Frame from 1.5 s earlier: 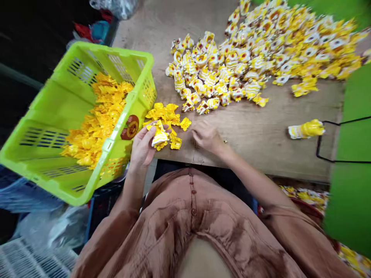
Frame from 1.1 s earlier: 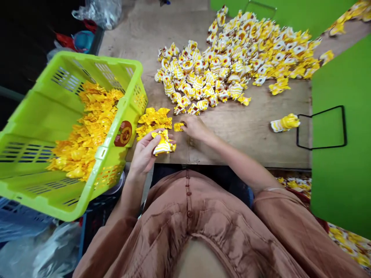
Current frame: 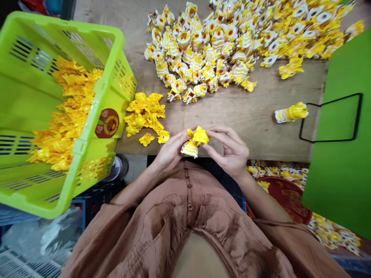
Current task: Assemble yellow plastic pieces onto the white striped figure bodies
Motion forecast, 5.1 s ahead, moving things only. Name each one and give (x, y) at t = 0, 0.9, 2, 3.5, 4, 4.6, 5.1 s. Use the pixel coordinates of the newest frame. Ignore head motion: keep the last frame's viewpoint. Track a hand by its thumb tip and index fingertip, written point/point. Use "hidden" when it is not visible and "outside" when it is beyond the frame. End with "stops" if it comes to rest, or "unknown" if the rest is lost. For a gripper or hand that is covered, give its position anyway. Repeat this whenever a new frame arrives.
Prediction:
white striped figure body: (190, 148) (192, 154) (193, 153) (196, 159) stops
yellow plastic head shell: (200, 137) (192, 143) (195, 143) (199, 149) stops
left hand: (191, 131)/(199, 127) (194, 149)/(196, 133) (191, 154)/(196, 132) (197, 159)/(201, 142) (195, 158)/(200, 142) (196, 160)/(203, 142) (194, 160)/(204, 140)
right hand: (203, 144)/(202, 132) (196, 152)/(199, 138) (197, 153)/(205, 134) (198, 159)/(199, 134) (199, 159)/(197, 137) (198, 160)/(200, 146) (199, 159)/(200, 146)

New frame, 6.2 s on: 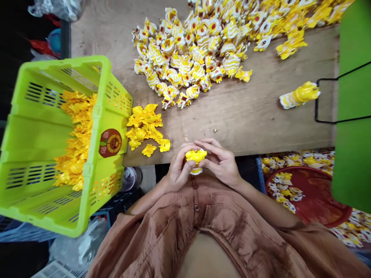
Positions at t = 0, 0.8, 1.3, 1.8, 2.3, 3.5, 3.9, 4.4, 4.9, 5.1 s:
white striped figure body: (196, 168) (196, 165) (257, 123) (289, 114) stops
yellow plastic head shell: (196, 156) (201, 160) (277, 121) (306, 108) stops
yellow figure head piece: (243, 75) (243, 75) (243, 75) (241, 71) (177, 129) (185, 126) (194, 133) (198, 138) (200, 142) (200, 142)
white striped figure body: hidden hidden hidden hidden hidden (240, 103) (202, 149) (198, 152) stops
left hand: (194, 164)/(200, 151) (202, 167)/(209, 154) (200, 141)/(197, 115) (211, 134)/(213, 129) (179, 120)/(180, 119) (182, 116)/(191, 115) (192, 125)/(199, 127) (198, 133)/(205, 135) (198, 134)/(206, 138) (199, 134)/(206, 138)
right hand: (197, 163)/(193, 142) (200, 171)/(197, 144) (266, 125)/(278, 114) (242, 78)/(237, 74) (194, 93)/(187, 89) (235, 108)/(235, 96) (202, 160)/(197, 149) (199, 160)/(197, 149) (199, 160)/(194, 151) (199, 161)/(194, 154)

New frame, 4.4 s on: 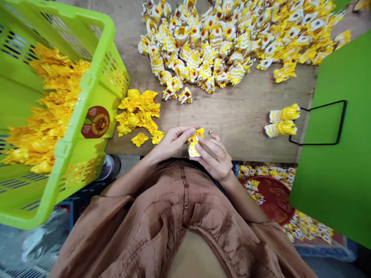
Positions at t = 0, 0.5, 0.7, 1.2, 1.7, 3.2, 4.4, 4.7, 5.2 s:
yellow figure head piece: (198, 135) (199, 139) (199, 139) (198, 138) (191, 141) (170, 142) (158, 139) (163, 136) (170, 133)
white striped figure body: (194, 149) (194, 150) (194, 150) (192, 150) (187, 155) (172, 153) (160, 150) (165, 147) (175, 144)
yellow plastic head shell: (158, 137) (158, 137) (158, 137) (158, 137) (158, 137) (180, 122) (162, 111) stops
yellow plastic head shell: hidden hidden hidden hidden hidden hidden (184, 127) (188, 122) (175, 134)
left hand: (201, 130)/(203, 134) (201, 131)/(203, 137) (201, 131)/(203, 137) (200, 133)/(197, 141) (192, 141)/(196, 136) (178, 143)/(179, 137) (165, 140)/(170, 136) (167, 134)/(170, 130) (169, 128)/(180, 130)
right hand: (193, 157)/(196, 146) (193, 157)/(192, 147) (193, 158)/(191, 150) (191, 159)/(187, 152) (188, 165)/(182, 157) (185, 129)/(181, 119) (186, 122)/(186, 126) (194, 124)/(189, 121) (185, 142)/(179, 140)

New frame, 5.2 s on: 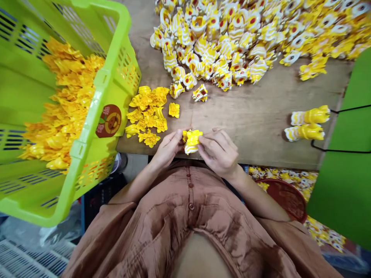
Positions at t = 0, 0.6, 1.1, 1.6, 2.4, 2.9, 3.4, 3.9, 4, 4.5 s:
yellow figure head piece: (188, 136) (196, 135) (198, 136) (200, 139) (205, 148) (296, 119) (292, 119) stops
white striped figure body: (191, 148) (196, 152) (196, 154) (198, 158) (199, 163) (277, 122) stops
yellow plastic head shell: (194, 137) (197, 137) (198, 139) (200, 142) (204, 151) (293, 120) stops
white striped figure body: (200, 93) (200, 93) (200, 93) (200, 93) (200, 93) (200, 93) (198, 106) (208, 129) (211, 130) (226, 132)
left hand: (184, 129)/(193, 131) (198, 142)/(198, 128) (199, 145)/(201, 131) (201, 148)/(203, 133) (204, 158)/(210, 142) (215, 143)/(220, 136) (185, 112)/(186, 107) (201, 131)/(210, 128) (208, 135)/(214, 136) (179, 110)/(181, 104)
right hand: (199, 145)/(195, 142) (201, 149)/(195, 140) (207, 154)/(198, 149) (207, 158)/(199, 154) (201, 162)/(199, 142) (276, 121)/(296, 106) (197, 115)/(195, 99) (203, 136)/(212, 117) (207, 135)/(216, 117) (241, 128)/(221, 124)

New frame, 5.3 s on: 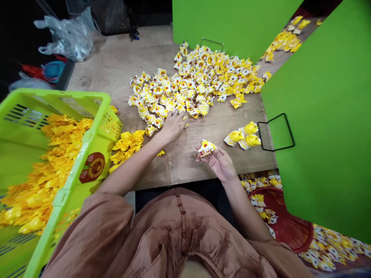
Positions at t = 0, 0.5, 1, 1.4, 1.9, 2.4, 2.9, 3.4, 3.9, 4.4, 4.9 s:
white striped figure body: (206, 149) (228, 157) (237, 155) (244, 173) (247, 174) (215, 186) (174, 201) (167, 185) (163, 180) (160, 178) (146, 178)
yellow figure head piece: hidden hidden (220, 103) (220, 103) (213, 122) (188, 153) (180, 169) (174, 165) (168, 163) (167, 162) (151, 167)
left hand: (183, 123)/(190, 122) (214, 109)/(214, 109) (237, 94)/(238, 77) (230, 120)/(233, 103) (220, 133)/(218, 136) (189, 146)/(196, 150) (168, 183)/(176, 177) (162, 174)/(170, 167) (161, 170)/(163, 161) (158, 169)/(159, 159) (138, 166)/(148, 169)
right hand: (213, 149)/(204, 144) (222, 163)/(218, 147) (237, 171)/(228, 149) (244, 190)/(231, 162) (247, 184)/(237, 162) (203, 192)/(209, 173) (177, 198)/(174, 191) (174, 184)/(167, 173) (170, 181)/(157, 170) (169, 179)/(155, 166) (159, 159)/(153, 152)

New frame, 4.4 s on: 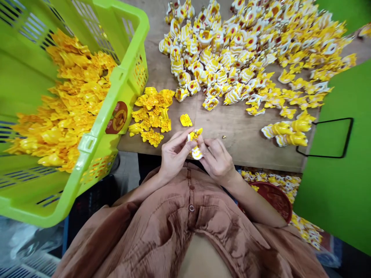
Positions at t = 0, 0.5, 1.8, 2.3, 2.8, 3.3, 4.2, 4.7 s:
yellow plastic head shell: (185, 120) (184, 119) (198, 135) (198, 138) (200, 141) (203, 143) (301, 140) (291, 143)
white striped figure body: (197, 151) (176, 146) (197, 146) (197, 151) (200, 153) (202, 154) (286, 143) (279, 143)
yellow figure head piece: (195, 134) (174, 135) (198, 132) (198, 136) (201, 137) (204, 140) (303, 140) (293, 142)
yellow figure head piece: (255, 110) (255, 110) (255, 110) (255, 110) (255, 110) (255, 110) (260, 98) (206, 124)
left hand: (197, 140)/(196, 128) (170, 131)/(176, 136) (195, 131)/(199, 128) (197, 142)/(200, 128) (198, 148)/(200, 132) (202, 151)/(204, 136) (254, 112)/(264, 110) (204, 130)/(209, 128)
right hand: (199, 153)/(196, 136) (186, 128)/(181, 119) (204, 144)/(204, 127) (200, 147)/(202, 129) (200, 151)/(204, 126) (201, 151)/(200, 133) (269, 147)/(299, 140) (218, 122)/(222, 107)

